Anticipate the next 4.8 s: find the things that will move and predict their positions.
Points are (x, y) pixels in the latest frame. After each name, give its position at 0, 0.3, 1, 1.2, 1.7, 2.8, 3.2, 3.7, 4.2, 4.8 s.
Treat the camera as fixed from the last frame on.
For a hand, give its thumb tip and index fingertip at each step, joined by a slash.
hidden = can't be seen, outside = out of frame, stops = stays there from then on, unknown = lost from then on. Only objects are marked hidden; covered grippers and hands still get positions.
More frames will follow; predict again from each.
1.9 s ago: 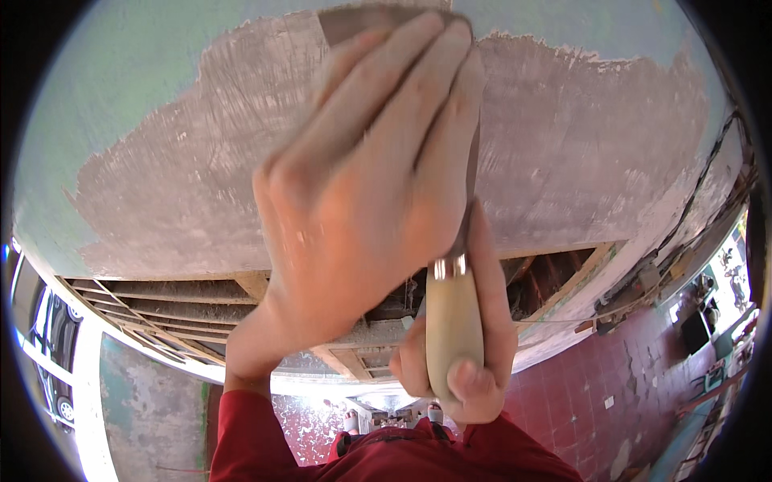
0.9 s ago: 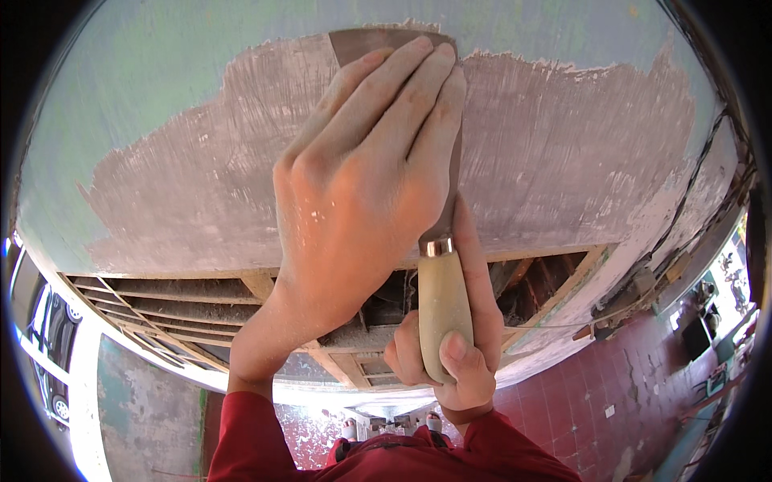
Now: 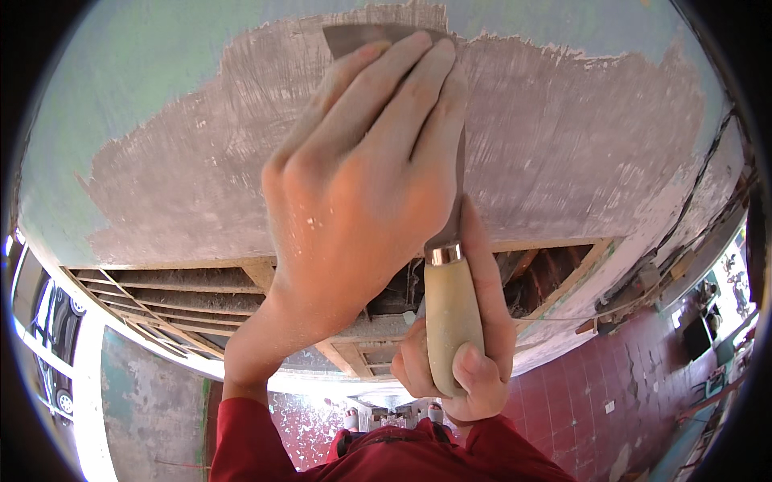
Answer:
metal paint scraper with wooden handle: (446, 219) (445, 209) (436, 218) (437, 193) (443, 201) (446, 197) (441, 215) (455, 194) (447, 221) (444, 225)
left hand: (424, 130)/(449, 75) (426, 120)/(450, 66) (418, 133)/(442, 91) (419, 105)/(444, 73) (421, 115)/(445, 82) (432, 106)/(459, 60) (428, 117)/(455, 72) (440, 98)/(467, 57) (437, 123)/(463, 81) (435, 124)/(460, 86)
right hand: (466, 350)/(461, 215) (457, 334)/(461, 205) (452, 331)/(460, 218) (462, 308)/(468, 201) (467, 328)/(463, 207) (473, 331)/(466, 203) (467, 334)/(468, 209) (477, 322)/(476, 202) (469, 337)/(469, 215) (473, 343)/(463, 216)

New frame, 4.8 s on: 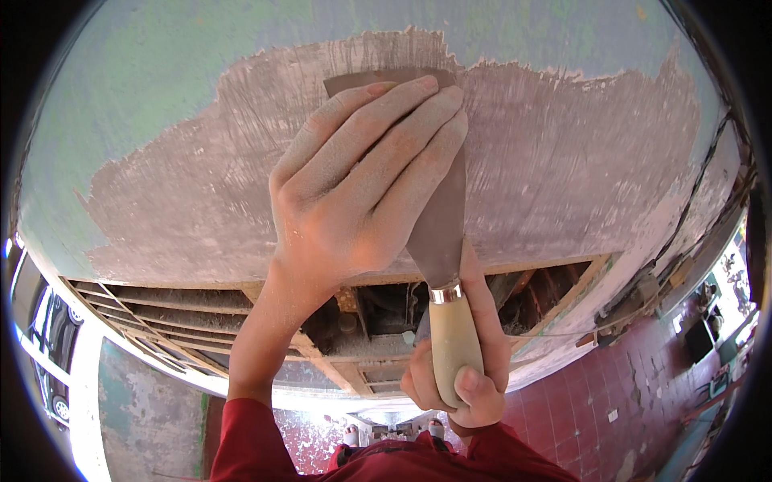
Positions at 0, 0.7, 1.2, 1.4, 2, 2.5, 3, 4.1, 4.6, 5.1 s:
metal paint scraper with wooden handle: (439, 254) (449, 234) (443, 253) (430, 258) (364, 371) (381, 365) (340, 358) (242, 260) (242, 270) (243, 270)
left hand: (429, 152)/(454, 113) (429, 135)/(457, 92) (427, 158)/(453, 114) (417, 170)/(437, 129) (353, 341)/(360, 330) (297, 359)/(299, 343) (314, 366)/(317, 353) (243, 159)/(231, 129) stops
right hand: (468, 370)/(458, 242) (481, 363)/(471, 228) (467, 378)/(465, 246) (442, 377)/(454, 252) (371, 421)/(357, 391) (403, 392)/(393, 402) (365, 394)/(349, 393) (238, 320)/(218, 263) (237, 329)/(218, 258) (236, 330)/(220, 255)

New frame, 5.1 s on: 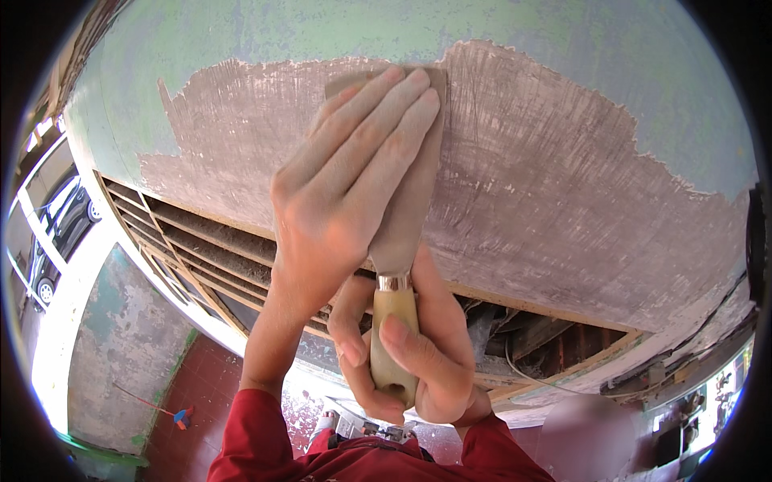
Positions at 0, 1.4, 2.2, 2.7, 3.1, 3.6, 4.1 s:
metal paint scraper with wooden handle: (396, 246) (386, 245) (383, 230) (389, 249) (400, 233) (409, 225) (414, 216)
left hand: (416, 131)/(431, 100) (416, 129)/(435, 92) (405, 109)/(423, 75) (409, 122)/(431, 93) (416, 114)/(443, 82) (422, 123)/(452, 72) (413, 104)/(443, 67)
right hand: (380, 311)/(357, 218) (353, 354)/(382, 210) (351, 346)/(385, 195) (359, 354)/(388, 214) (373, 350)/(395, 195) (389, 346)/(404, 186) (404, 356)/(402, 176)

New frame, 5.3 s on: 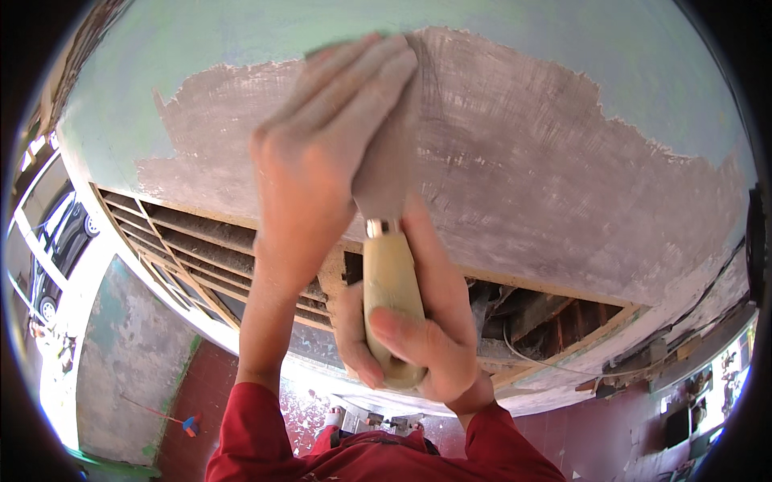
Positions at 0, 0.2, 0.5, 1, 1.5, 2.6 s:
metal paint scraper with wooden handle: (381, 196) (368, 213) (368, 223) (371, 231) (360, 213) (346, 215)
left hand: (382, 108)/(403, 65) (368, 123)/(392, 77) (373, 134)/(388, 91) (378, 137)/(393, 94) (361, 121)/(379, 80) (349, 132)/(363, 88)
right hand: (374, 309)/(373, 161) (360, 307)/(362, 181) (356, 330)/(358, 198) (350, 354)/(369, 225) (351, 342)/(372, 219) (338, 340)/(359, 210)

